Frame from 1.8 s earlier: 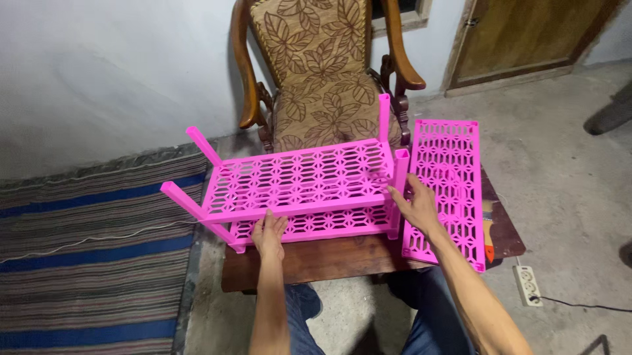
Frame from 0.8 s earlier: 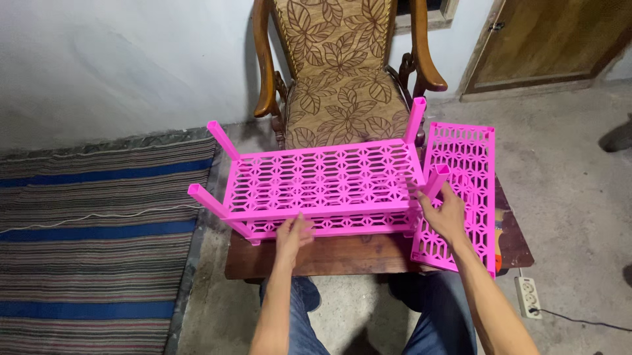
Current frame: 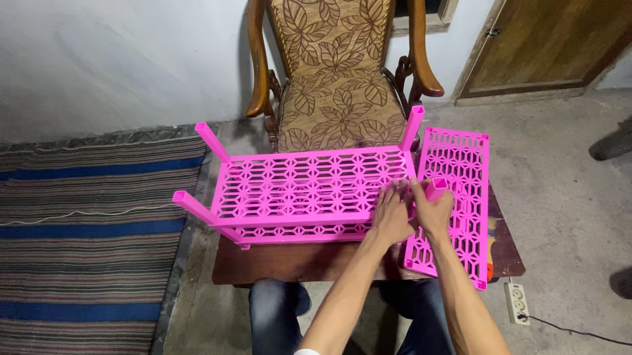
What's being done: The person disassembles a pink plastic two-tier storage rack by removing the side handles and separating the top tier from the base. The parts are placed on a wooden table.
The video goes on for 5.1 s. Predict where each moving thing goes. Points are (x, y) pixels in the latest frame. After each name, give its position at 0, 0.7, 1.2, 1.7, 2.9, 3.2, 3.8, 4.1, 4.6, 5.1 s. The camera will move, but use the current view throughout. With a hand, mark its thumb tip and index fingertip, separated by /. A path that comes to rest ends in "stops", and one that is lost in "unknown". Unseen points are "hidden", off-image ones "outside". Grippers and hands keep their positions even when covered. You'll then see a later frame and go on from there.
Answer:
pink square plastic post: (432, 194) (434, 194) (433, 193) (434, 192) (435, 191) (435, 192) (436, 192) (437, 195) (439, 195) (442, 179)
left hand: (420, 219)/(414, 183) (418, 221)/(410, 183) (418, 222)/(415, 190) (424, 217)/(421, 190) (419, 220)/(417, 197) stops
right hand: (414, 181)/(418, 188) (418, 179)/(419, 194) (419, 176)/(418, 192) (423, 167)/(425, 189) (426, 169)/(425, 192) (428, 171)/(426, 193) (427, 170)/(426, 195) (429, 171)/(425, 192) (431, 170)/(429, 194) (431, 152)/(433, 179)

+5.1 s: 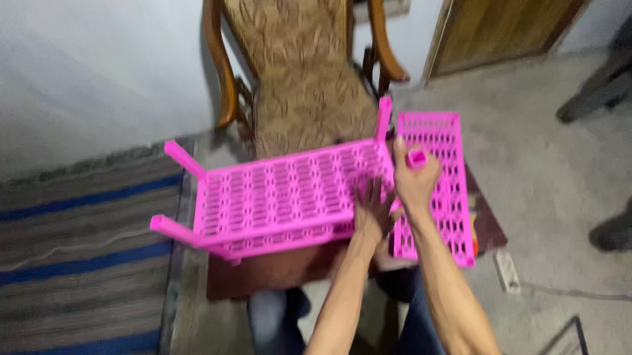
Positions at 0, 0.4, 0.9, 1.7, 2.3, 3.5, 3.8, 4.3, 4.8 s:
pink square plastic post: (413, 168) (428, 170) (406, 162) (477, 185) (473, 217) (469, 216) (468, 212) (463, 216) (463, 216)
left hand: (402, 210)/(395, 185) (405, 213)/(399, 187) (398, 200)/(400, 188) (442, 228)/(435, 216) (407, 249)/(395, 239) (379, 246)/(374, 243) (341, 238)/(336, 233) (279, 222)/(275, 223) (275, 228)/(279, 227)
right hand: (399, 142)/(405, 168) (420, 133)/(416, 152) (400, 154)/(412, 146) (467, 199)/(476, 197) (467, 225)/(475, 226) (469, 223)/(476, 215) (471, 212)/(478, 208) (386, 194)/(391, 178) (408, 189)/(415, 177)

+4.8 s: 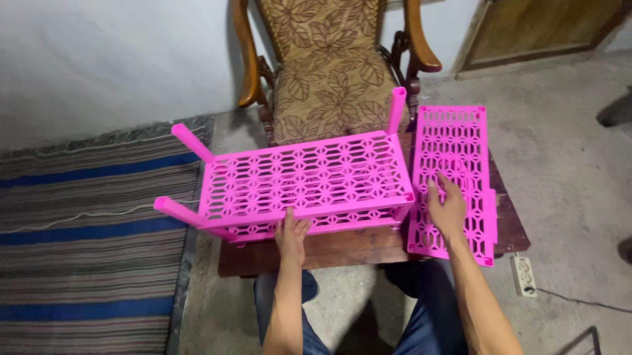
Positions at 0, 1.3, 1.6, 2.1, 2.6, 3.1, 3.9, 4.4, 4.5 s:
pink square plastic post: (491, 216) (502, 223) (494, 215) hidden hidden hidden hidden hidden hidden
left hand: (289, 212)/(292, 211) (410, 249)/(403, 251) (408, 248)/(404, 251) (417, 249)/(407, 248) (407, 239)/(409, 239) (393, 145)/(383, 131) (396, 143)/(390, 138) stops
right hand: (430, 185)/(439, 174) (492, 229)/(504, 233) (491, 221)/(498, 216) (483, 219)/(488, 225) (482, 204)/(498, 205) (410, 115)/(428, 96) (389, 85)/(396, 108) stops

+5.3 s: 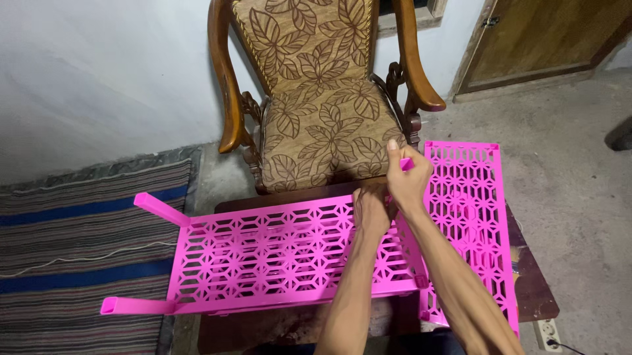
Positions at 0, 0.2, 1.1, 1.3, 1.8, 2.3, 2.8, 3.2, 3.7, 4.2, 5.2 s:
pink square plastic post: (401, 177) (400, 172) (429, 156) (437, 163) (433, 180) (446, 186) (513, 251) (514, 272) (500, 264) hidden hidden
left hand: (395, 200)/(389, 194) (395, 199)/(388, 194) (394, 190)/(389, 187) (391, 193)/(391, 185) (426, 206)/(419, 189) (444, 232)/(441, 219) (483, 305)/(473, 286) (442, 316)/(432, 292) (436, 314)/(425, 289) (438, 314)/(424, 291) (404, 288)/(401, 270)
right hand: (392, 142)/(401, 169) (390, 137)/(397, 164) (422, 103)/(435, 141) (430, 111)/(439, 148) (414, 131)/(428, 154) (440, 217)/(451, 208) (513, 267)/(522, 261) (511, 284)/(519, 283) (501, 280)/(506, 278) (503, 282)/(496, 275) (424, 221)/(419, 212)

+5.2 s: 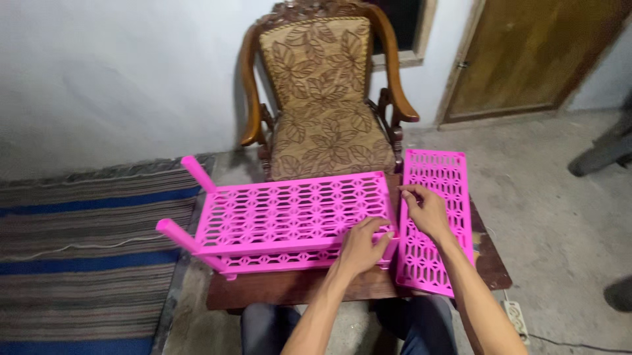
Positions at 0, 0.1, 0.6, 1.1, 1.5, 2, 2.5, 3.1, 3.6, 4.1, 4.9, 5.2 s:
left hand: (391, 234)/(389, 223) (366, 230)/(363, 219) (264, 231)/(259, 222) (230, 226)/(220, 218) (222, 194)/(201, 188) (215, 187)/(210, 186) (217, 187)/(212, 187) (218, 186)/(211, 187) (219, 188)/(210, 187) (216, 188)/(209, 184) (222, 192)/(218, 194) (221, 194)/(219, 197)
right hand: (407, 193)/(404, 189) (386, 192)/(384, 187) (308, 192)/(307, 188) (235, 206)/(234, 204) (220, 189)/(221, 186) (191, 172)/(195, 161) (188, 169)/(193, 161) (189, 172)/(194, 165) (188, 168)/(190, 164) (184, 171)/(193, 171) (179, 168)/(194, 170) (177, 165)/(192, 176)

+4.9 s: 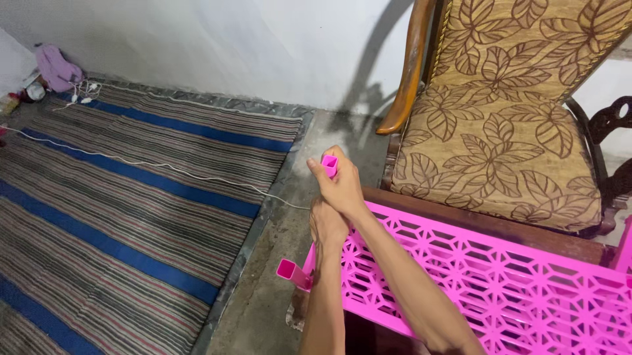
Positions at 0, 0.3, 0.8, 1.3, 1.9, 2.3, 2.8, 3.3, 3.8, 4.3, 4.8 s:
left hand: (346, 198)/(338, 196) (344, 199)/(338, 199) (338, 200)/(334, 203) (342, 206)/(332, 197) (341, 206)/(332, 200) (342, 204)/(335, 201) (345, 204)/(336, 201) (342, 204)/(336, 200) (343, 205)/(336, 203) (343, 208)/(334, 203) (355, 225)/(335, 208)
right hand: (312, 161)/(328, 167) (308, 153)/(321, 172) (309, 155)/(319, 174) (306, 159)/(320, 178) (309, 157)/(322, 177) (312, 157)/(327, 178) (312, 159)/(326, 181) (311, 158)/(325, 180) (310, 156)/(326, 178) (310, 157)/(325, 178) (328, 193)/(340, 185)

